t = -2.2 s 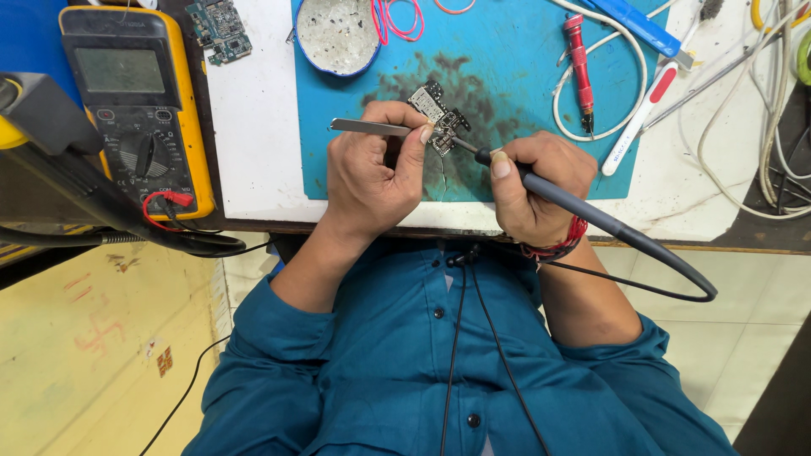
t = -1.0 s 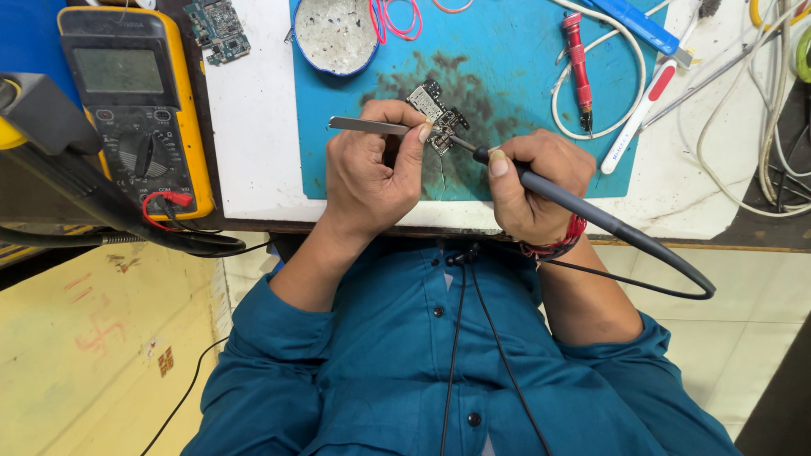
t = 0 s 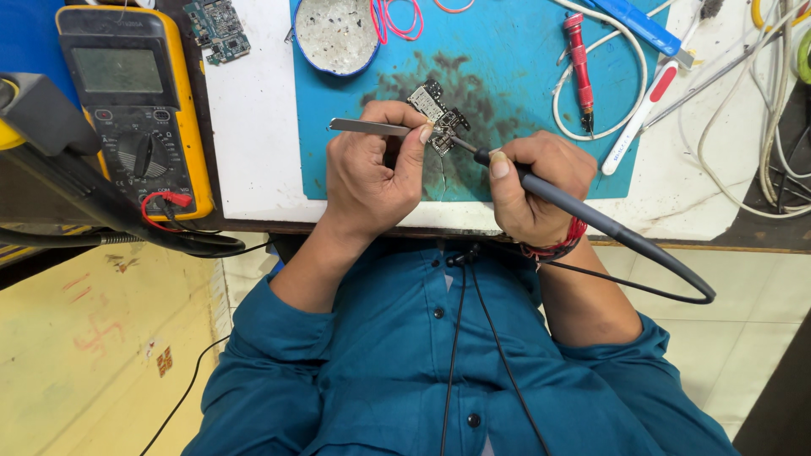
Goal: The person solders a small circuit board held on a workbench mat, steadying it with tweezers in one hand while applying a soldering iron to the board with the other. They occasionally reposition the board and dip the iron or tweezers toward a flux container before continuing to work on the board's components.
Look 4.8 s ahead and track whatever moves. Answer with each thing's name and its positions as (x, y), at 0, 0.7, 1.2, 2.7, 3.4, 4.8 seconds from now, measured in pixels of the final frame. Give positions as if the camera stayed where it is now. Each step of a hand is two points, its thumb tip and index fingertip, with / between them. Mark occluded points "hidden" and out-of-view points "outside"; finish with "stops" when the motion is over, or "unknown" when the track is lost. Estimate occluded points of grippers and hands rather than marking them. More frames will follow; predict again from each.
metal tweezers: (383, 128) (336, 130) (343, 128) (378, 123) stops
grey soldering iron: (547, 191) (470, 177) (474, 174) (538, 199) stops
small black circuit board with silver shield: (436, 114) (429, 121) (450, 125) (447, 118) stops
left hand: (426, 123)/(419, 123) (382, 121)/(373, 113) (389, 120)/(378, 114) (421, 125)/(412, 122) stops
right hand: (498, 150)/(504, 161) (451, 159)/(449, 120) (434, 157)/(461, 123) (478, 165)/(485, 165) stops

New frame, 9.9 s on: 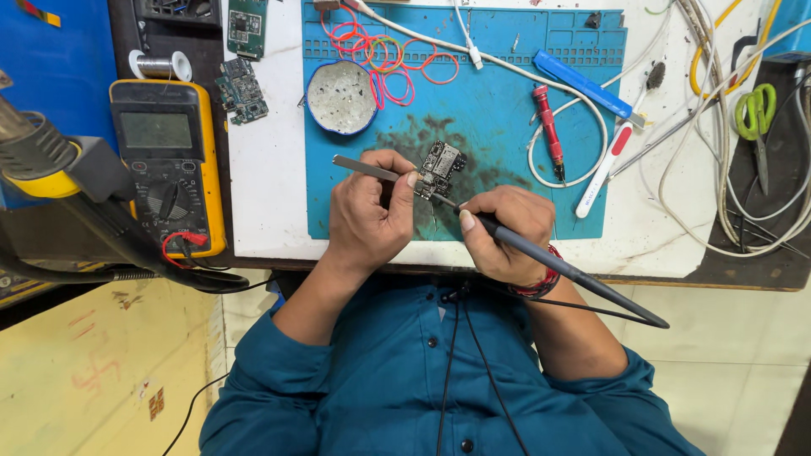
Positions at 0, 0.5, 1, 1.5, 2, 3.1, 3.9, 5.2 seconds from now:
grey soldering iron: (520, 242) (520, 245) (520, 238) (468, 211) (482, 209) (520, 251) stops
right hand: (463, 210)/(469, 211) (464, 213)/(471, 212) (472, 201)/(472, 186) (444, 201)/(452, 156) (450, 195)/(479, 157) (467, 211)/(473, 209) stops

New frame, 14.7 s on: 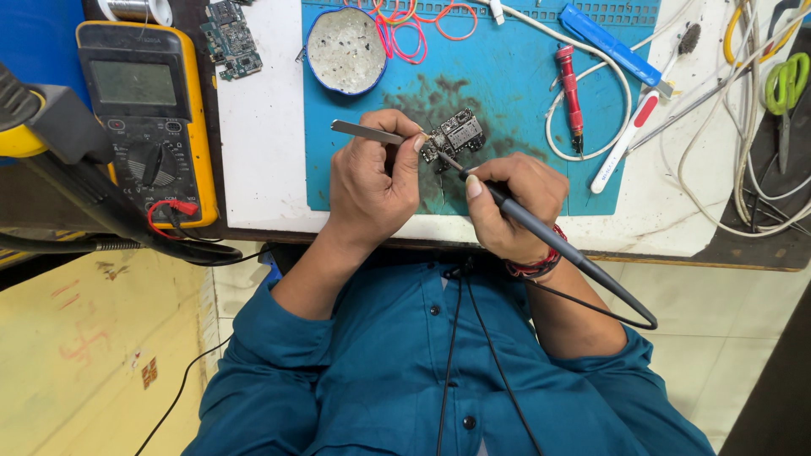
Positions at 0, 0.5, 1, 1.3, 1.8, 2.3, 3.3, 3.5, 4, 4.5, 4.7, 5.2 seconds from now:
grey soldering iron: (522, 215) (523, 218) (522, 219) (520, 218) (517, 220) (525, 198) (520, 219) stops
left hand: (421, 135)/(412, 130) (421, 134)/(411, 129) (420, 134)/(412, 129) (419, 133)/(410, 128) (420, 134)/(412, 129) (410, 130)/(399, 119) stops
right hand: (473, 176)/(479, 177) (474, 177)/(480, 177) (472, 180)/(479, 178) (472, 181)/(477, 179) (472, 182)/(477, 180) (490, 162)/(511, 153) (470, 176)/(479, 181) stops

